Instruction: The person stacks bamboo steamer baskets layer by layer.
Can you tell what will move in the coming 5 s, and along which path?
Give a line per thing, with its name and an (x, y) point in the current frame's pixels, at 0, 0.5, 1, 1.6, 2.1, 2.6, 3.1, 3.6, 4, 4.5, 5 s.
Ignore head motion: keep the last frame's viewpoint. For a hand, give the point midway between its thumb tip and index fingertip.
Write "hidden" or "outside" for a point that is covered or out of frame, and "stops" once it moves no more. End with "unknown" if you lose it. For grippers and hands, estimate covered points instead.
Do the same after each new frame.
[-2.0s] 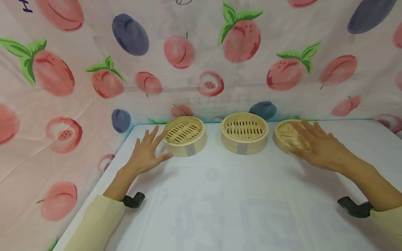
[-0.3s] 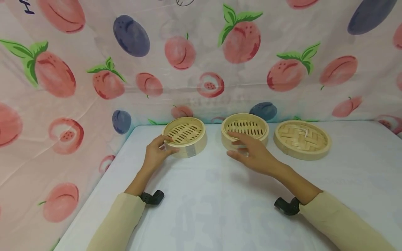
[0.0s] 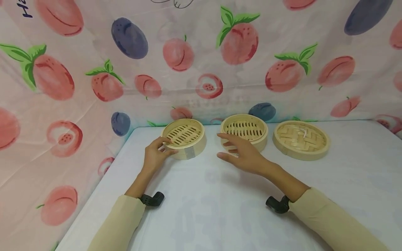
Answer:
bamboo steamer basket: (183, 138) (188, 143) (192, 145) (199, 151) (207, 155) (214, 161) (224, 168) (231, 172) (235, 171) stops
left hand: (175, 146) (176, 149) (178, 152) (183, 160) (190, 163) (196, 168) (205, 176) (212, 180) (216, 179) stops
right hand: (218, 145) (212, 143) (212, 144) (219, 154) (227, 159) (236, 166) (246, 175) (254, 180) (257, 179) (258, 178) (257, 136)

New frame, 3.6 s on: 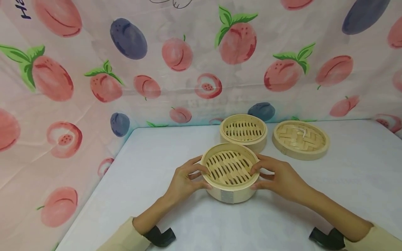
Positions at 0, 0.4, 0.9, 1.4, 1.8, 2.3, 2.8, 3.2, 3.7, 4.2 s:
bamboo steamer basket: (244, 133) (244, 133) (244, 133) (244, 132) (244, 132) (245, 132) (246, 131) (250, 124) (250, 119) (249, 120)
left hand: (211, 180) (215, 180) (216, 180) (214, 177) (214, 177) (213, 174) (213, 174) (213, 174) (214, 174) (215, 171)
right hand: (253, 180) (257, 179) (257, 178) (256, 135) (258, 138) (258, 141) (259, 138) (263, 131) stops

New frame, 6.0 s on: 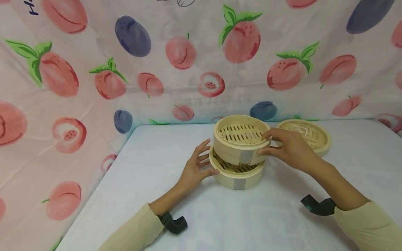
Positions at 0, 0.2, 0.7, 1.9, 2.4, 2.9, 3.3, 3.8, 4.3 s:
bamboo steamer basket: (242, 139) (240, 142) (239, 144) (238, 147) stops
left hand: (215, 155) (214, 154) (214, 153) (215, 155) (215, 155) (213, 155) (215, 153) (223, 162) (222, 161)
right hand: (261, 147) (259, 150) (259, 153) (257, 157) (258, 159) (263, 157) (267, 144) stops

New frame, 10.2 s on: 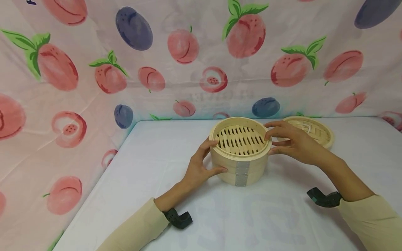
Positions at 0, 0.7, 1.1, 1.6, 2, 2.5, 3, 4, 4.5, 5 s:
woven bamboo steamer lid: (307, 132) (307, 132) (307, 132) (307, 132) (307, 132) (305, 136) (305, 136) (308, 125) (307, 117) (300, 117)
right hand: (268, 148) (273, 141) (302, 122) (321, 128) (323, 138) (321, 147) (320, 149) (326, 134) (328, 127) (323, 126)

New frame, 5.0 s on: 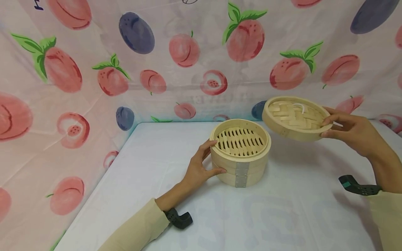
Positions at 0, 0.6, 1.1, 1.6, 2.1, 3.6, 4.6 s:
woven bamboo steamer lid: (297, 119) (292, 121) (288, 123) (282, 122) (275, 124) (258, 128) (250, 130)
right hand: (321, 128) (315, 131) (309, 134) (304, 134) (297, 136) (281, 139) (272, 141)

